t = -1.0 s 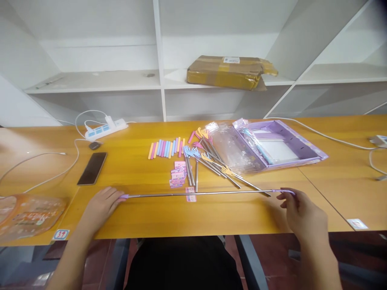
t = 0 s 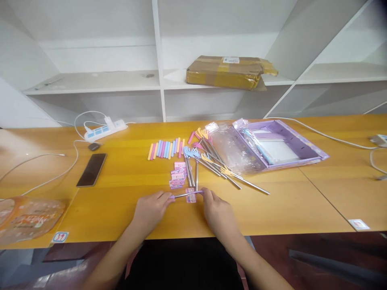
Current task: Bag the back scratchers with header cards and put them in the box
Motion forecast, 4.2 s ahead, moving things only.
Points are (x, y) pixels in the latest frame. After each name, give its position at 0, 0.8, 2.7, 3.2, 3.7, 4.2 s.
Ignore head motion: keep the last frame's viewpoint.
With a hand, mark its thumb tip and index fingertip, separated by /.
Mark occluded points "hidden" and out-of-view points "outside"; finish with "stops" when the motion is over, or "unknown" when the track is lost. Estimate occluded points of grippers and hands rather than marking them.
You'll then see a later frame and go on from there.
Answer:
purple telescopic back scratcher: (184, 195) (183, 197) (215, 196) (215, 199) (216, 197) (188, 196)
left hand: (172, 199)/(171, 197) (171, 201)/(170, 202) (130, 201)/(129, 201) (135, 205)/(134, 203) (143, 203)/(145, 203) (176, 200)/(176, 200)
right hand: (209, 196)/(202, 193) (201, 195)/(198, 196) (305, 195)/(298, 189) (295, 198)/(287, 197) (284, 194)/(287, 197) (213, 192)/(212, 190)

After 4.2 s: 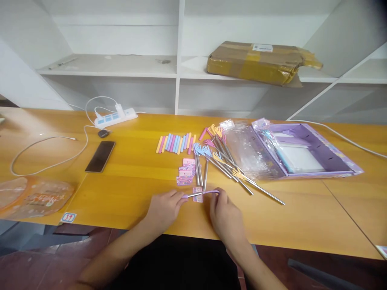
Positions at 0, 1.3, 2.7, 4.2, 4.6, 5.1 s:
purple telescopic back scratcher: (195, 195) (195, 198) (226, 182) (176, 155) (179, 154) (179, 159)
clear plastic bag: hidden hidden hidden (243, 141) (241, 138) (244, 122)
left hand: (182, 198)/(181, 197) (184, 203)/(182, 203) (141, 181)/(140, 180) (169, 162)/(173, 156) (169, 165)/(176, 162) (172, 168)/(178, 167)
right hand: (221, 194)/(220, 191) (217, 198)/(213, 198) (309, 193)/(314, 187) (243, 150)/(254, 146) (256, 149)/(255, 150) (261, 141)/(257, 142)

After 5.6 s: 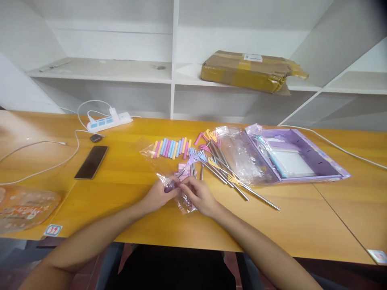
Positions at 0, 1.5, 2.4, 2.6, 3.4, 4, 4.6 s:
purple telescopic back scratcher: (180, 174) (196, 196) (178, 180) (176, 177) (164, 168) (159, 167) (160, 166)
clear plastic bag: (166, 176) (136, 151) (140, 149) (136, 148) (134, 151) (153, 163) (156, 161)
left hand: (182, 187)/(182, 186) (161, 163)/(160, 168) (160, 163)/(160, 164) (161, 163)/(161, 164) (159, 161)/(159, 163) (178, 183)/(180, 182) (174, 175)/(173, 174)
right hand: (183, 182)/(185, 188) (188, 187)/(185, 200) (186, 188)/(183, 194) (186, 185)/(183, 195) (188, 185)/(184, 184) (180, 193)/(180, 181) (186, 192)/(183, 191)

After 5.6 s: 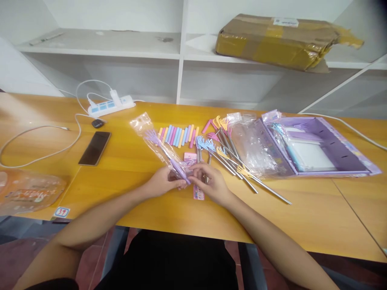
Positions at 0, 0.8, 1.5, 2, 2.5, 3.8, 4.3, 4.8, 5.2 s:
purple telescopic back scratcher: (168, 157) (172, 157) (175, 162) (179, 166) (186, 204) (176, 221) stops
clear plastic bag: (162, 150) (168, 151) (171, 154) (177, 159) (186, 204) (177, 214) stops
pink header card: hidden hidden hidden hidden hidden (187, 170) (193, 161) (190, 166) (187, 171)
left hand: (188, 183)/(185, 180) (188, 187)/(187, 183) (187, 187)/(187, 186) (187, 195)/(186, 192) (181, 219)/(182, 217) (178, 168)/(178, 167) (182, 177)/(186, 167) (180, 174)/(188, 163) (181, 175)/(190, 163)
right hand: (189, 177)/(189, 170) (186, 187)/(192, 187) (191, 179)/(195, 191) (191, 181)/(195, 190) (191, 176)/(187, 175) (192, 174)/(192, 170) (199, 164)/(199, 164) (196, 168)/(196, 165) (196, 171)/(190, 169)

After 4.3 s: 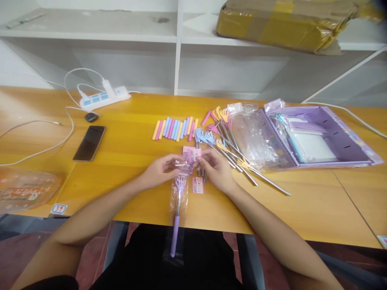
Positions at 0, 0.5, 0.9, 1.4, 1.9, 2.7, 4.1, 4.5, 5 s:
purple telescopic back scratcher: (178, 215) (178, 214) (178, 215) (178, 215) (177, 215) (177, 216) (177, 217) (186, 202) (246, 114)
clear plastic bag: (178, 209) (178, 209) (178, 210) (178, 210) (178, 210) (177, 210) (178, 212) (185, 199) (253, 106)
pink header card: (192, 155) (188, 161) (185, 165) (184, 168) (184, 168) (183, 169) (185, 173) (176, 158) (227, 143)
left hand: (180, 172)/(185, 161) (178, 169)/(187, 157) (179, 169)/(189, 157) (179, 169)/(188, 156) (180, 170)/(186, 152) (184, 175)/(186, 169) (182, 177)/(184, 176) (181, 170)/(180, 156) (171, 152)/(172, 150)
right hand: (198, 158)/(198, 157) (194, 162)/(194, 159) (194, 165)/(188, 163) (196, 165)/(188, 159) (197, 163)/(186, 162) (195, 172)/(185, 173) (191, 177)/(183, 170) (188, 183)/(186, 176) (231, 137)/(226, 142)

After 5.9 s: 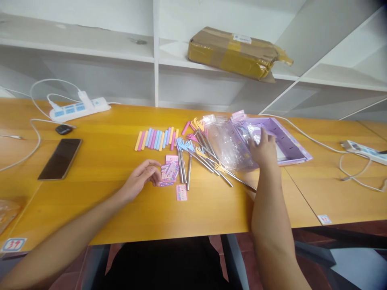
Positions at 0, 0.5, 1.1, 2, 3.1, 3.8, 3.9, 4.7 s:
orange handle grip: (138, 141) (138, 141) (138, 141) (138, 141) (131, 150) (157, 163) stops
orange-claw metal back scratcher: (236, 178) (236, 178) (236, 178) (236, 178) (239, 179) (225, 173) (220, 168) (190, 159)
left hand: (155, 167)/(159, 168) (158, 169)/(162, 173) (159, 171)/(162, 177) (138, 154)/(140, 143) (129, 155)/(128, 150) (154, 166)/(156, 166) (155, 167)/(157, 166) (156, 167)/(161, 163)
right hand: (249, 140)/(257, 132) (249, 141)/(251, 136) (244, 141)/(250, 139) (220, 147)/(220, 150) (215, 166)/(223, 164) (220, 147)/(218, 144) (222, 140)/(220, 140) (211, 149)/(209, 153)

